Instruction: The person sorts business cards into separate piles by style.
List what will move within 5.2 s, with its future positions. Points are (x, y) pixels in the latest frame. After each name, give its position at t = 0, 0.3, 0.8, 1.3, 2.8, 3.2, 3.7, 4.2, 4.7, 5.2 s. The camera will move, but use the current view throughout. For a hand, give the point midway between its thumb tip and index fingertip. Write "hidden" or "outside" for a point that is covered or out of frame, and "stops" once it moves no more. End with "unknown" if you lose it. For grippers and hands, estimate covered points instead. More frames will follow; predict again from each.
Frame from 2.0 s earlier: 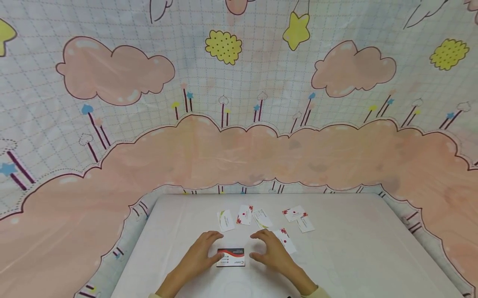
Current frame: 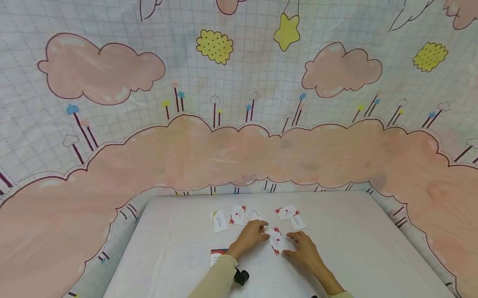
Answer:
white business card with red flowers: (278, 241) (278, 241) (276, 239) (277, 240) (272, 238) (269, 238) (264, 243) (259, 249) (256, 251) (256, 254)
left hand: (264, 231) (263, 233) (263, 234) (263, 234) (259, 234) (254, 235) (248, 243) (243, 251) (241, 254) (241, 256)
right hand: (280, 243) (280, 245) (278, 245) (279, 245) (275, 241) (274, 242) (269, 245) (264, 251) (261, 252) (261, 254)

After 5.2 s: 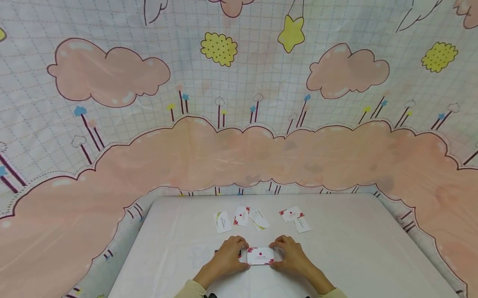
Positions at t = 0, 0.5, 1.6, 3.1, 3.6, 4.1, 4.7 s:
left hand: (244, 258) (244, 257) (230, 229) (232, 223) stops
right hand: (264, 257) (265, 256) (263, 224) (245, 211) (243, 211) (242, 214) (243, 215)

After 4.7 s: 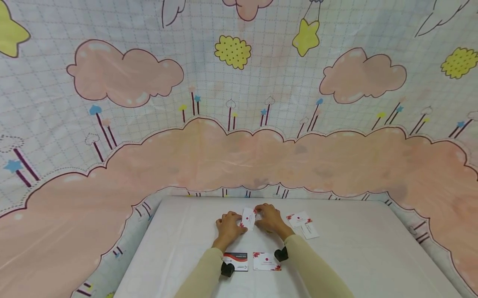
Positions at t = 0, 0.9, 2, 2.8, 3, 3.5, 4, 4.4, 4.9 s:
white business card with red flowers: (249, 219) (253, 214) (255, 218) (260, 226) (262, 228) (266, 235) (270, 242) (269, 248) (268, 255)
left hand: (240, 223) (245, 218) (246, 223) (249, 230) (250, 232) (253, 238) (256, 243) (253, 249) (252, 256)
right hand: (250, 216) (254, 212) (261, 217) (267, 225) (269, 227) (271, 232) (275, 240) (274, 248) (273, 254)

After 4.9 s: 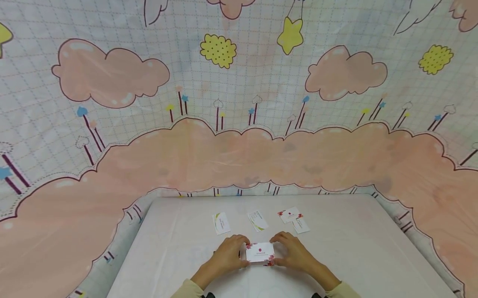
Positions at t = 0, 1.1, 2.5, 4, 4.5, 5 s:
left hand: (245, 254) (245, 259) (255, 232) (270, 217) (273, 220) (275, 220)
right hand: (266, 252) (265, 257) (283, 228) (292, 213) (292, 216) (292, 217)

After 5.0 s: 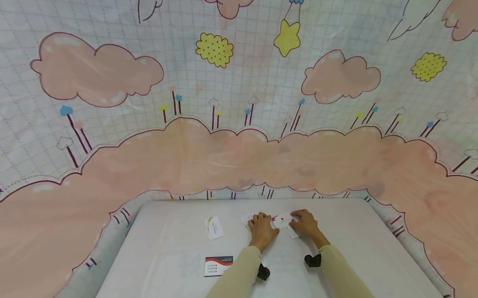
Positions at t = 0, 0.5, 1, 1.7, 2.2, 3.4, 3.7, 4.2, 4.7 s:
white business card with red flowers: (282, 220) (282, 218) (284, 216) (284, 214) (282, 216) (270, 228) (267, 236) (260, 246) (256, 252)
left hand: (269, 222) (270, 221) (273, 219) (273, 217) (270, 219) (256, 230) (252, 238) (245, 247) (239, 253)
right hand: (286, 219) (286, 218) (286, 215) (288, 213) (287, 215) (274, 224) (269, 234) (265, 246) (262, 253)

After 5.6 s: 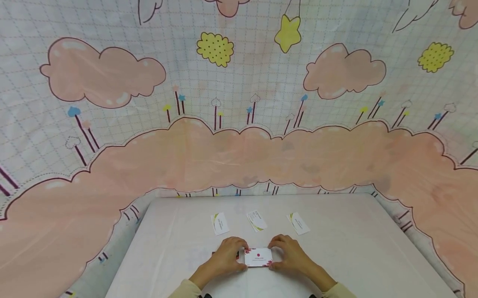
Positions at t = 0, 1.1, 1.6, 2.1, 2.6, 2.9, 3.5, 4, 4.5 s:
left hand: (242, 259) (243, 259) (240, 252) (228, 238) (216, 226) (208, 219) stops
right hand: (264, 257) (264, 259) (266, 255) (258, 240) (247, 228) (238, 226) (226, 227) (219, 226) (219, 227)

